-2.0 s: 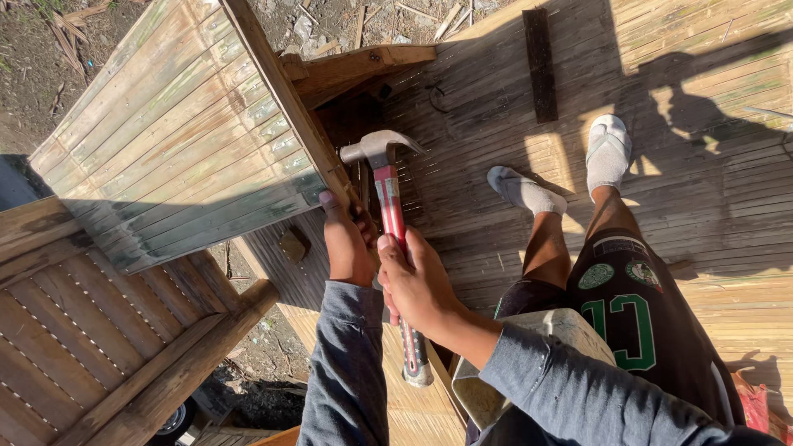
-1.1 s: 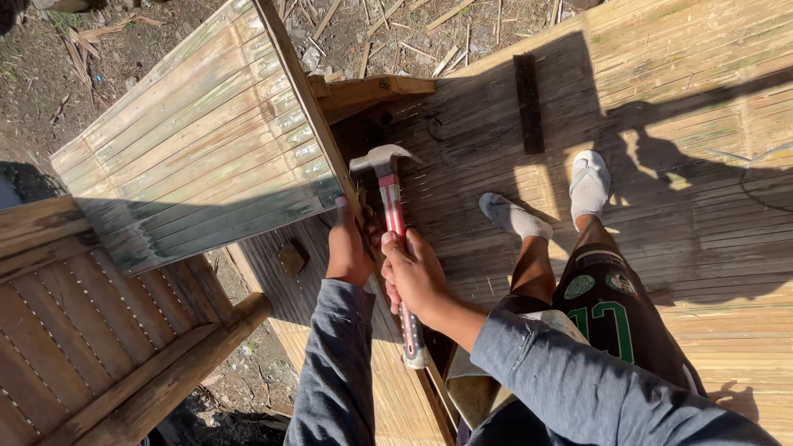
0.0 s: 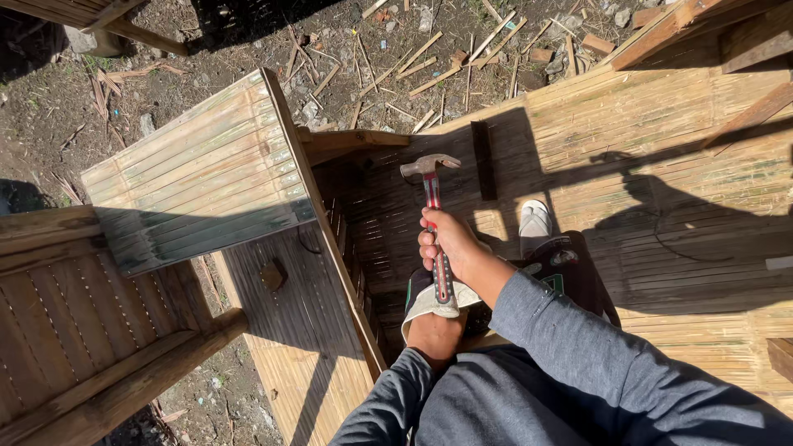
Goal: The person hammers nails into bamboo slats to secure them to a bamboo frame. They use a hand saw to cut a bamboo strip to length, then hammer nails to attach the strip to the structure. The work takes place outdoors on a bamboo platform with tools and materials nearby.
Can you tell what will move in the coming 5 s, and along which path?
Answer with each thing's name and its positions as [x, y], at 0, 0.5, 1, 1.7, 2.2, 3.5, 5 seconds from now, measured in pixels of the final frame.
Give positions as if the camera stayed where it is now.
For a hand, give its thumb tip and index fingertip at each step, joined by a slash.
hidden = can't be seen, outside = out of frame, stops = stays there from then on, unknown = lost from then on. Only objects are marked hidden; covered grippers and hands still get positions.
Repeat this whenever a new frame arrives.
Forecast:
red-handled claw hammer: [435, 213] [386, 192] [355, 189] [340, 187] [368, 191] [264, 166] [233, 169]
left hand: [453, 326]/[455, 312] [401, 317]/[398, 307] [294, 147]/[294, 140] [301, 152]/[302, 145] [313, 185]/[277, 129] [242, 214]/[226, 200] [370, 238]/[362, 234]
right hand: [426, 211]/[426, 225] [378, 183]/[377, 197] [343, 185]/[342, 197] [323, 186]/[328, 196] [343, 170]/[340, 182] [273, 193]/[270, 167] [410, 206]/[407, 188]

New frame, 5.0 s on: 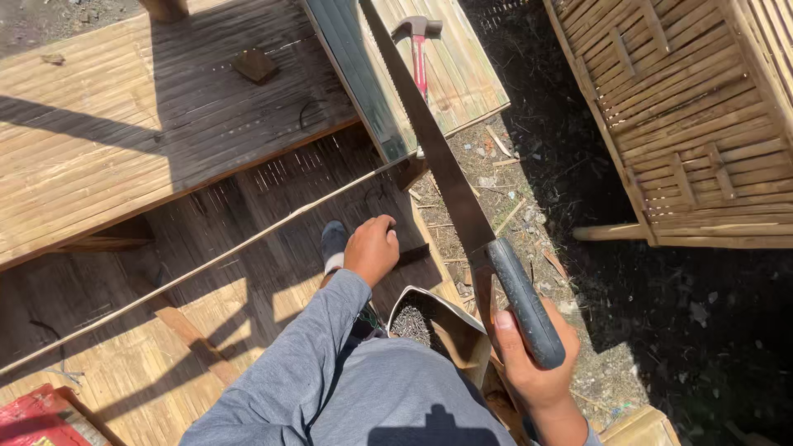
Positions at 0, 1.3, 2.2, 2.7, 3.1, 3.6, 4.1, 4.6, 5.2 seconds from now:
hand saw with black and brown handle: [456, 192] [388, 141] [377, 133] [379, 131] outside outside outside stops
long thin bamboo strip: [204, 265] [207, 258] [204, 252] [230, 227] [217, 211] [323, 46] [449, 153] [405, 173] [375, 172]
left hand: [391, 230]/[390, 219] [371, 188]/[377, 183] [376, 187]/[380, 187] [363, 182]/[362, 186] [344, 131]/[339, 134] [326, 61]/[325, 66] [437, 135]/[436, 110] [367, 203]/[368, 198] [355, 191]/[347, 187]
right hand: [503, 320]/[510, 311] [423, 180]/[426, 180] [410, 179]/[414, 185] [407, 167]/[411, 164] [420, 57]/[425, 37] [338, 66]/[341, 32] [425, 167]/[428, 166] [473, 142]/[480, 142] [455, 131]/[457, 130]

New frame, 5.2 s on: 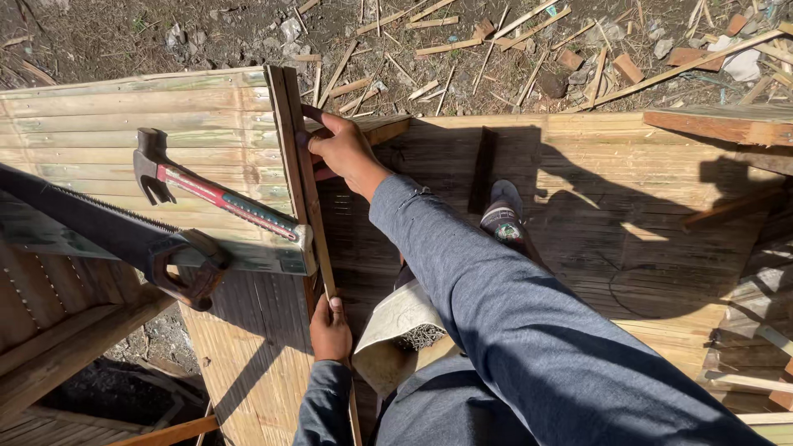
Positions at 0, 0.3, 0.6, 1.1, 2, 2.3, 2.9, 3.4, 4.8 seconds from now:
red-handled claw hammer: [211, 193] [211, 193] [206, 186] [222, 178] [376, 199] [379, 203] [376, 208] [377, 215] [364, 214]
long thin bamboo strip: [325, 260] [323, 259] [331, 273] [332, 273] [329, 282] [329, 282] [329, 282] [329, 282] [337, 267]
left hand: [336, 294]/[334, 288] [337, 295]/[335, 291] [339, 295]/[337, 291] [336, 291]/[335, 287] [433, 327]/[437, 308] [426, 338]/[435, 322] [393, 362]/[399, 347] [297, 90]/[302, 76] [307, 118]/[309, 118]
right hand: [304, 140]/[311, 118] [300, 135]/[319, 103] [262, 228]/[252, 195] [289, 225]/[270, 185] [414, 225]/[420, 217] [416, 227]/[422, 223] [412, 238]/[416, 228] [418, 252]/[424, 244] [399, 254]/[407, 263]

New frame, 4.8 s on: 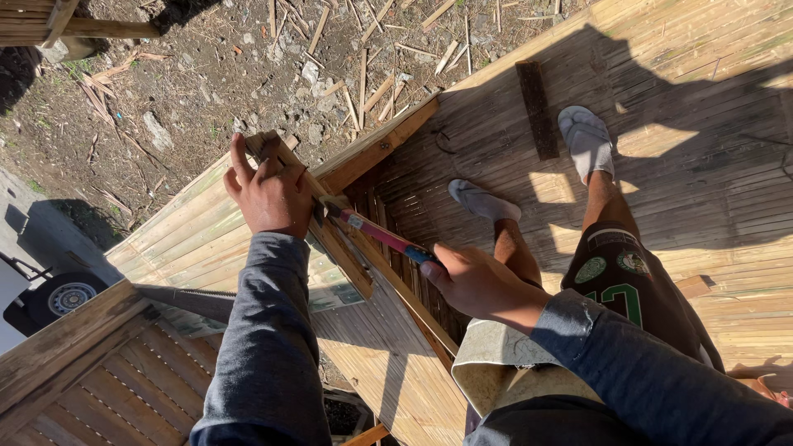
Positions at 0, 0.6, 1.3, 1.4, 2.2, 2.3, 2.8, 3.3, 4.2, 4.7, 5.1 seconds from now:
red-handled claw hammer: [384, 237] [383, 209] [375, 202] [375, 201] [374, 199] [374, 191] [370, 191] [374, 189] [430, 207] [378, 223] [345, 245]
long thin bamboo strip: [396, 287] [369, 267] [397, 301] [396, 302] [391, 297] [388, 297] [384, 293] [385, 289] [361, 270] [389, 334] [410, 356]
left hand: [302, 172]/[305, 171] [300, 173]/[300, 170] [322, 192]/[314, 165] [345, 216]/[343, 190] [348, 235]/[344, 214] [346, 237]/[343, 213] [341, 237]/[342, 211] [341, 241]/[339, 212] [340, 235]/[335, 214] [330, 254]/[325, 232] [397, 382]/[396, 368]
right hand: [426, 266]/[441, 271] [387, 249]/[378, 281] [361, 249]/[374, 254] [360, 251]/[373, 256] [357, 254]/[377, 252] [358, 253]/[379, 250] [359, 255]/[379, 251] [365, 249]/[380, 247] [405, 242]/[383, 266] [388, 255]/[376, 280] [370, 268]/[365, 294]

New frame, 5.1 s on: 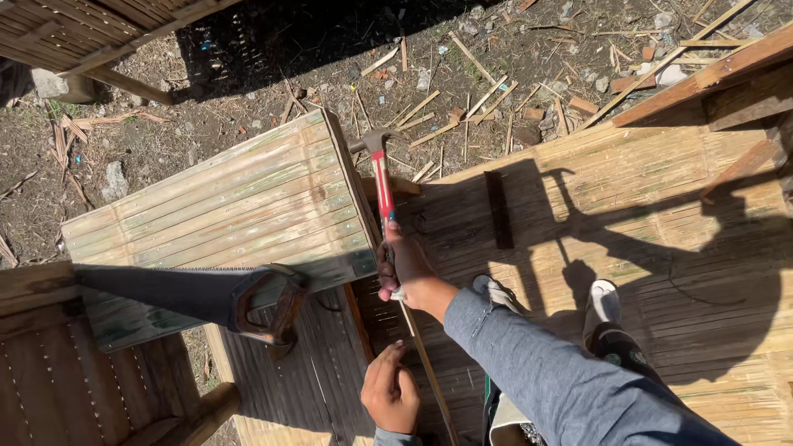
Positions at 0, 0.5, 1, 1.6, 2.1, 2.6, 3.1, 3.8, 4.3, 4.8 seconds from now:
red-handled claw hammer: [385, 198] [344, 225] hidden hidden hidden hidden hidden hidden hidden hidden
left hand: [398, 369]/[400, 349] [392, 345]/[394, 329] [563, 284]/[569, 267] outside outside outside outside outside outside outside
right hand: [402, 223]/[389, 253] [397, 244]/[398, 275] [548, 264]/[541, 249] outside unknown

